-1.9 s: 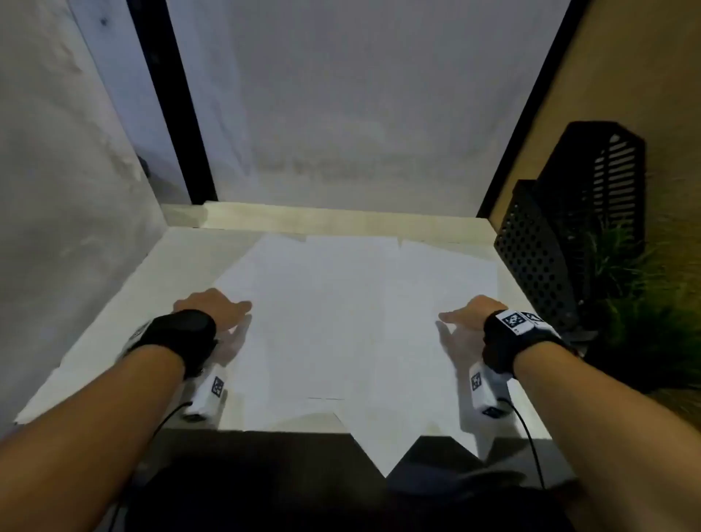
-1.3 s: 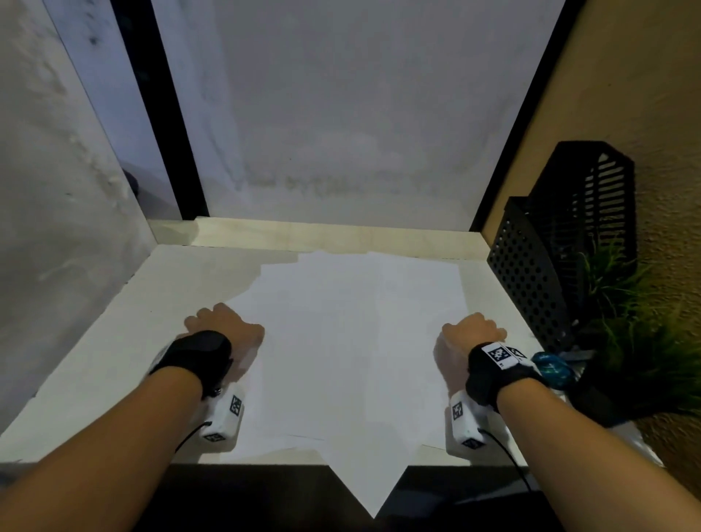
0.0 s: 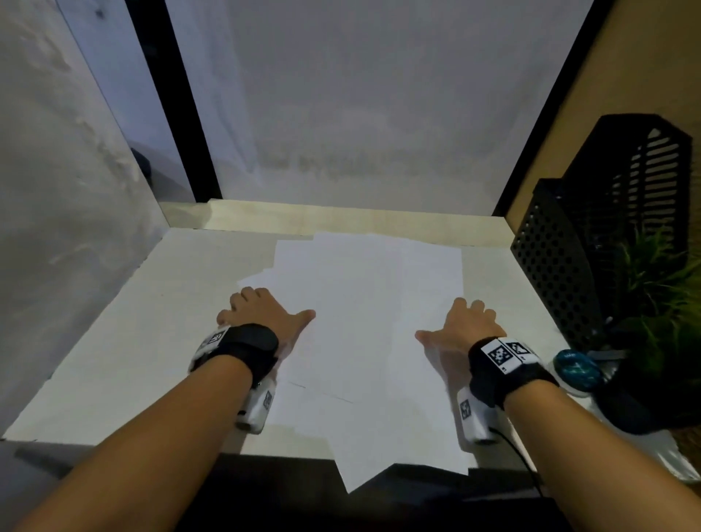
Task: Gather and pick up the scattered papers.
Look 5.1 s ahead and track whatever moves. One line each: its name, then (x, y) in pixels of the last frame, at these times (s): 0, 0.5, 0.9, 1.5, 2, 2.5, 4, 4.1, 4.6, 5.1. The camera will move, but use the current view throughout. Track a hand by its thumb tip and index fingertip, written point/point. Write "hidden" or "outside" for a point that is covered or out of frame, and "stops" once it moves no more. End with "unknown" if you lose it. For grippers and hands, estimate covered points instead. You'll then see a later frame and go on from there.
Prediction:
stack of white papers: (361, 342) (359, 349) (356, 355) (352, 347) (353, 345) (356, 345) (356, 353) (356, 354) (349, 350) (347, 350)
left hand: (312, 312)/(258, 303) (301, 367)/(260, 308) (320, 365)/(276, 318) (307, 384)/(277, 323) (318, 367)/(296, 334) (316, 386)/(304, 316) (305, 353)/(273, 302) (305, 341)/(262, 318) (298, 320)/(267, 317) (281, 308)/(258, 306)
right hand: (419, 335)/(459, 309) (406, 351)/(448, 322) (378, 386)/(406, 314) (391, 353)/(416, 337) (385, 393)/(419, 332) (406, 354)/(435, 329) (406, 332)/(436, 322) (417, 322)/(443, 325) (404, 317)/(426, 316) (401, 306)/(423, 315)

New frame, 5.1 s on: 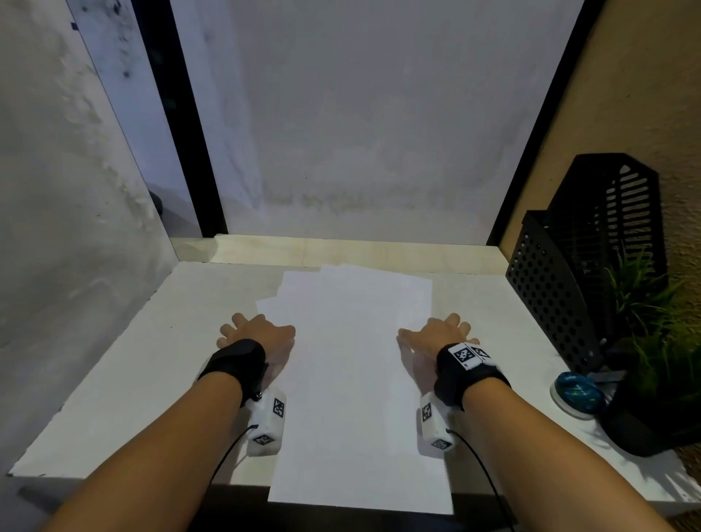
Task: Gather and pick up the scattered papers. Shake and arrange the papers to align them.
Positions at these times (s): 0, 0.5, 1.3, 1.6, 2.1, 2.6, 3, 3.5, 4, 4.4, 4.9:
stack of white papers: (353, 378) (343, 378) (343, 376) (341, 380) (343, 378) (345, 376) (345, 379) (350, 380) (354, 247) (363, 188) (363, 221)
left hand: (287, 338)/(265, 336) (292, 328)/(268, 324) (301, 334)/(281, 331) (299, 338)/(290, 333) (298, 334)/(292, 333) (311, 336)/(297, 338) (300, 338)/(294, 345) (295, 342)/(289, 345) (294, 258)/(284, 242) (300, 229)/(282, 210) (298, 244)/(282, 228)
right hand: (404, 333)/(425, 342) (389, 317)/(414, 325) (377, 338)/(391, 335) (379, 333)/(387, 332) (380, 334)/(391, 330) (382, 340)/(392, 335) (395, 348)/(399, 346) (405, 349)/(407, 350) (414, 252)/(415, 241) (421, 230)/(425, 224) (419, 245)/(432, 232)

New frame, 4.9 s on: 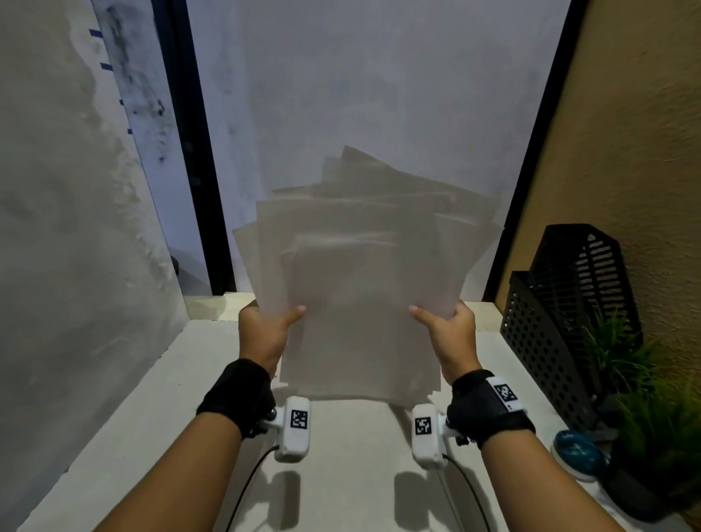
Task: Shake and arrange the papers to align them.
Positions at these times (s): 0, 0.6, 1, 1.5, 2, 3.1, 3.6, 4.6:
stack of white papers: (361, 285) (361, 312) (357, 300) (358, 315) (350, 380) (357, 444) (364, 453) (371, 261)
few loose white sheets: hidden hidden hidden hidden (302, 244) (302, 264) (352, 401) hidden
left hand: (304, 306)/(290, 293) (302, 327)/(288, 312) (296, 307)/(289, 296) (281, 272)/(282, 263) (282, 285)/(283, 280) (258, 225)/(262, 209) (319, 327)/(331, 318) (316, 274)/(310, 266)
right hand: (412, 306)/(422, 295) (414, 331)/(422, 315) (412, 311)/(419, 302) (417, 312)/(423, 302) (406, 356)/(405, 345) (416, 406)/(400, 375) (398, 373)/(398, 378) (430, 282)/(431, 274)

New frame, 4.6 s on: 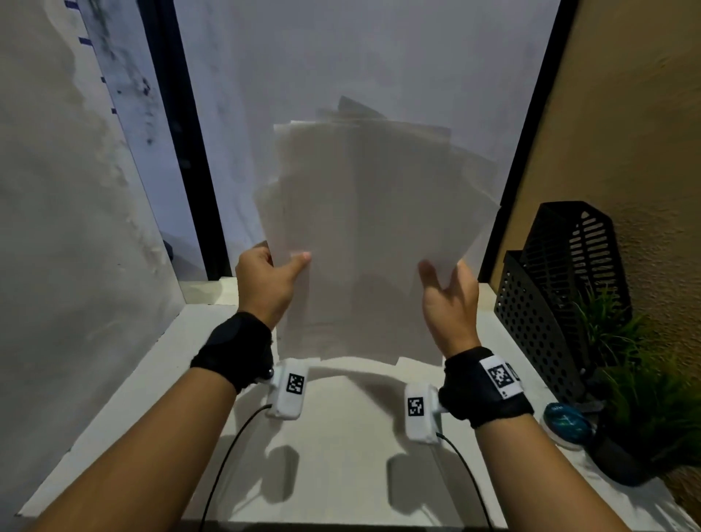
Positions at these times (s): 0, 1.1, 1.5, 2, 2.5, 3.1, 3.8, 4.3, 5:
stack of white papers: (364, 239) (353, 280) (353, 282) (356, 255) (352, 284) (341, 264) (347, 310) (341, 264) (329, 313)
left hand: (309, 254)/(302, 245) (302, 283)/(285, 244) (307, 276)/(285, 237) (301, 307)/(296, 278) (301, 304)/(289, 267) (293, 298)/(271, 254) (296, 308)/(288, 281) (279, 247)/(276, 227) (248, 293)/(190, 269)
right hand: (423, 260)/(424, 252) (410, 277)/(421, 249) (402, 295)/(416, 261) (407, 280)/(422, 251) (404, 281)/(404, 269) (391, 287)/(401, 263) (397, 301)/(408, 279) (409, 263)/(481, 233) (410, 308)/(412, 292)

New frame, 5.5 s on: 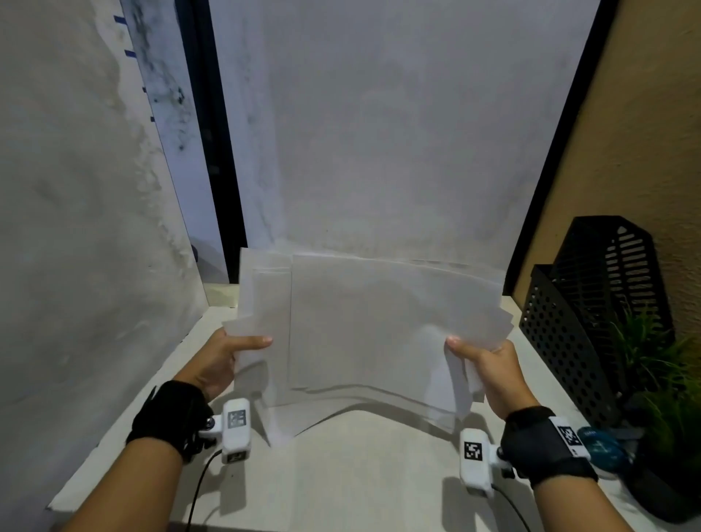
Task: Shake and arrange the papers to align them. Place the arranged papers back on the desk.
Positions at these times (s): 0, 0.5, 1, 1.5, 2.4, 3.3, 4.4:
stack of white papers: (364, 338) (396, 301) (391, 335) (386, 339) (380, 370) (366, 331) (372, 311)
left hand: (274, 348)/(278, 324) (294, 319)/(290, 296) (310, 341)/(304, 323) (313, 355)/(301, 333) (311, 369)/(308, 338) (333, 281)/(293, 227) (328, 319)/(313, 298)
right hand: (450, 339)/(456, 326) (478, 340)/(493, 315) (468, 344)/(475, 330) (464, 355)/(469, 343) (454, 374)/(449, 353) (414, 307)/(407, 294) (418, 323)/(426, 307)

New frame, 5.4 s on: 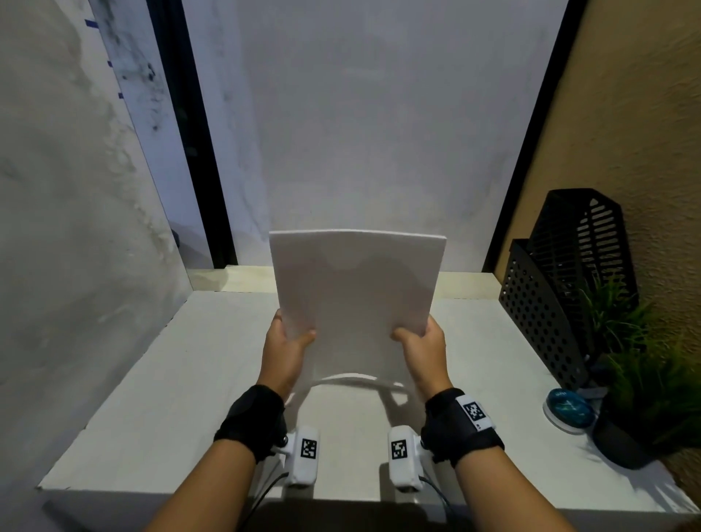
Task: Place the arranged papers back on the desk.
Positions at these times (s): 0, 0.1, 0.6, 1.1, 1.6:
stack of white papers: (355, 307) (353, 312) (353, 303) (357, 376) (355, 377)
left hand: (313, 335)/(303, 309) (315, 346)/(305, 318) (314, 342)/(307, 319) (318, 397)/(300, 383) (329, 455)/(308, 378)
right hand: (395, 336)/(395, 314) (395, 350)/(391, 327) (399, 343)/(399, 328) (395, 394)/(403, 384) (390, 445)/(403, 361)

